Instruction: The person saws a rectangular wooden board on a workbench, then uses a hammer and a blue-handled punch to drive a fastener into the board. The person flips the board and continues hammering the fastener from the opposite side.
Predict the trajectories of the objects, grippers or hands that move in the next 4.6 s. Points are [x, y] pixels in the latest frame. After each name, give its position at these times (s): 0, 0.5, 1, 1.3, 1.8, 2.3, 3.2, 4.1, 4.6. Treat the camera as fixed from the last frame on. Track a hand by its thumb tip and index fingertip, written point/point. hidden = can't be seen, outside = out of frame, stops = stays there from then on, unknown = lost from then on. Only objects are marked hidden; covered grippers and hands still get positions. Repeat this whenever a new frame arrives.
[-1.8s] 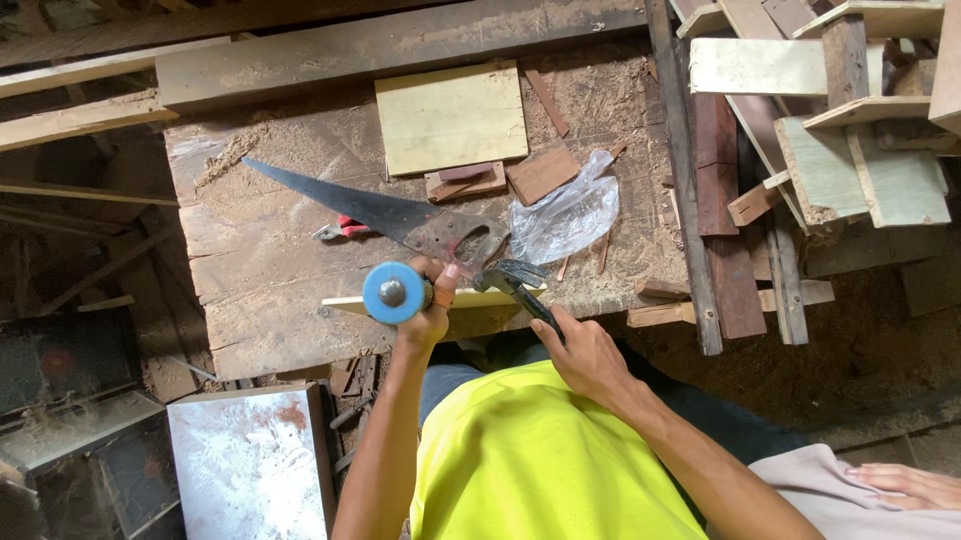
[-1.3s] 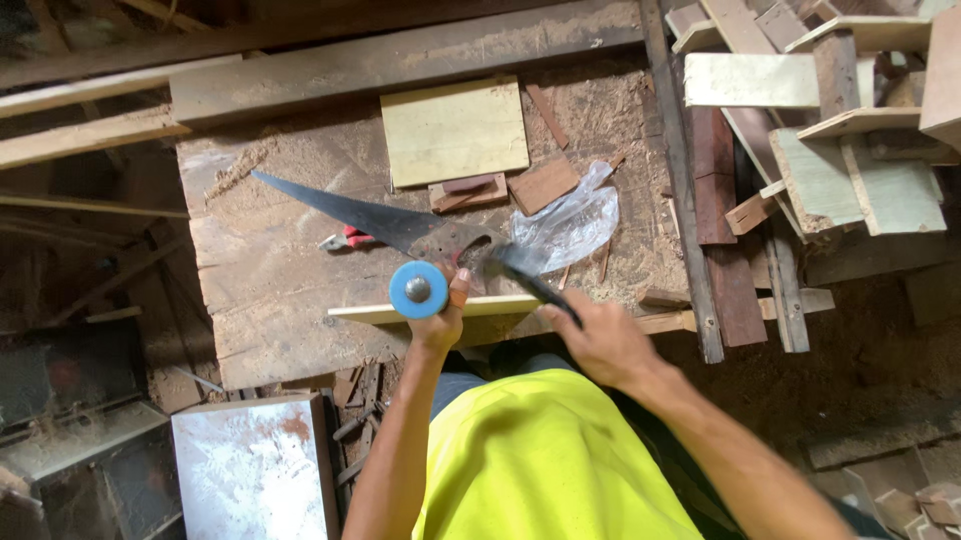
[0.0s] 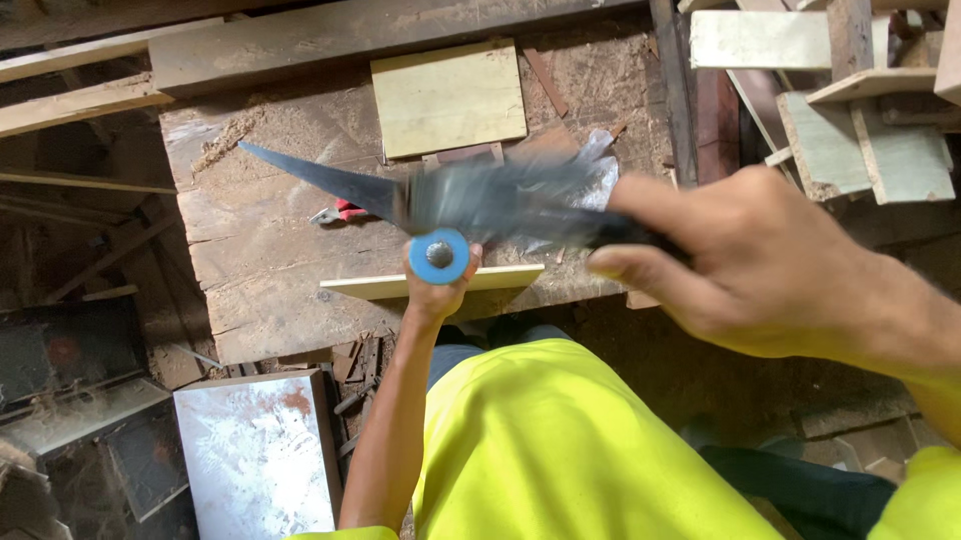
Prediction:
black claw hammer: [578, 222] [572, 195] [550, 255] [552, 255] [570, 247] [544, 303] [568, 286] [555, 316] [561, 280]
blue-capped chisel punch: [438, 258] [434, 265] [421, 265] [434, 268] [442, 282] [441, 326] [461, 299] [440, 285] [439, 302]
rectangular tan plywood board: [435, 288] [435, 294] [433, 294] [438, 295] [435, 314] [406, 320] [433, 310] stops
left hand: [473, 257]/[463, 252] [475, 250]/[462, 269] [467, 251]/[457, 253] [475, 255]/[466, 259] [481, 288]/[471, 294] [483, 293]/[462, 270] [486, 284]/[485, 281] [476, 274]/[466, 282] [472, 285]/[459, 263]
right hand: [586, 276]/[602, 249] [576, 271]/[586, 258] [582, 285]/[607, 255] [594, 288]/[608, 250] [612, 296]/[625, 277] [584, 349]/[594, 313] [610, 335]/[625, 304] [588, 348]/[618, 313] [588, 348]/[604, 313]

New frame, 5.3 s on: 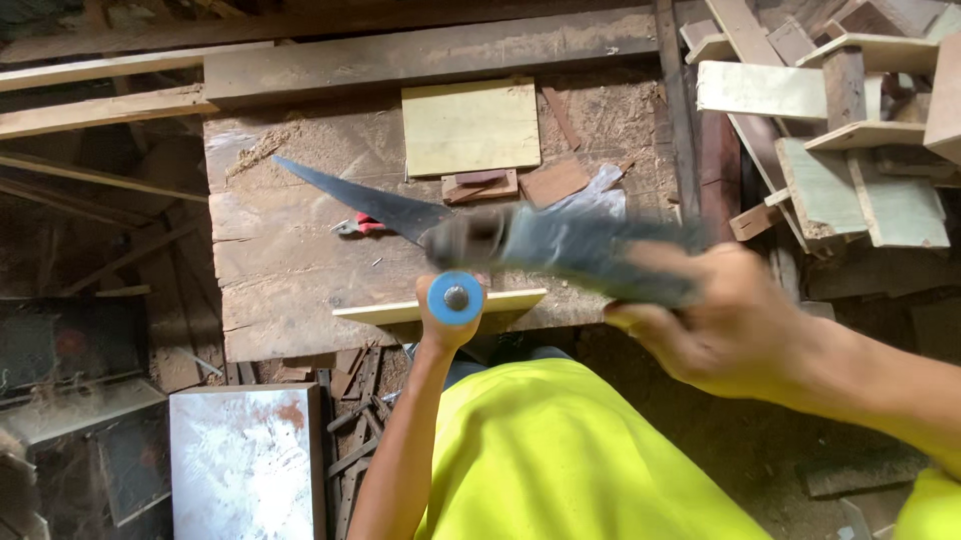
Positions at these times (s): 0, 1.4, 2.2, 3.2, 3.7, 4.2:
black claw hammer: [586, 255] [553, 321] [553, 318] [587, 254] [617, 240] [608, 226]
blue-capped chisel punch: [455, 300] [442, 323] [440, 332] [508, 218] [604, 202] [596, 198]
rectangular tan plywood board: [441, 312] [439, 318] [457, 298] [455, 262] stops
left hand: [479, 286]/[475, 292] [472, 292]/[457, 319] [478, 290]/[472, 318] [526, 220]/[519, 222] [575, 234]/[567, 218] [472, 233]/[454, 212]
right hand: [594, 315]/[610, 306] [562, 343]/[581, 337] [555, 340]/[577, 336] [575, 253]/[585, 270] [602, 242]/[611, 234] [529, 245]/[548, 220]

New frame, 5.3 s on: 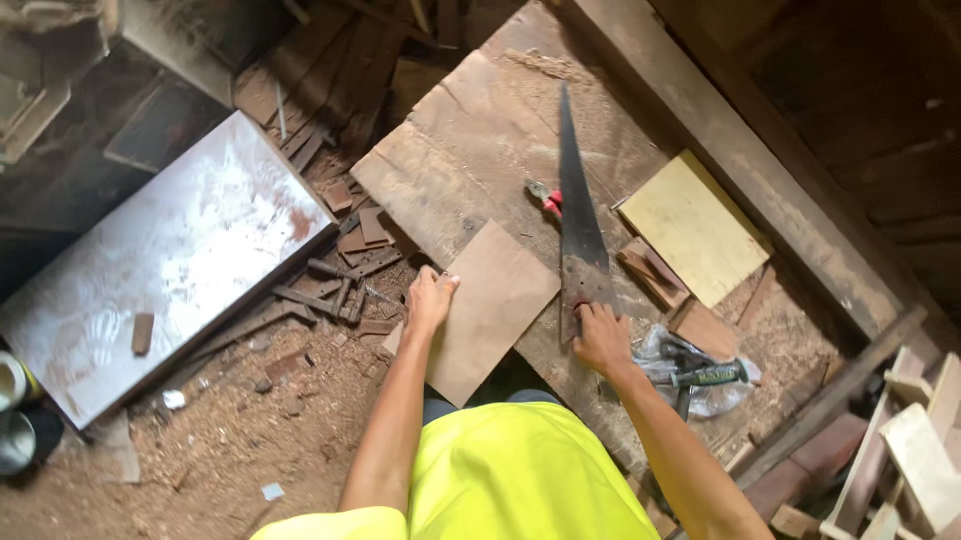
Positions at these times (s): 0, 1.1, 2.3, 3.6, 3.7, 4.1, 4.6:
rectangular tan plywood board: [480, 312] [467, 367] [476, 363] [475, 358] stops
hand saw with wooden handle: [580, 233] [471, 344] [466, 355] [418, 305] [422, 310] [464, 332] [486, 337]
left hand: [458, 278]/[435, 272] [427, 387]/[378, 390] [456, 350]/[434, 373] [458, 344]/[438, 360] [457, 342]/[436, 373] [459, 351]/[435, 373] [451, 348]/[426, 361]
right hand: [581, 335]/[582, 307] [509, 370]/[524, 382] [510, 381]/[526, 387] [426, 309]/[437, 317] [444, 321]/[453, 324] [493, 347]/[506, 360] [530, 355]/[540, 356]

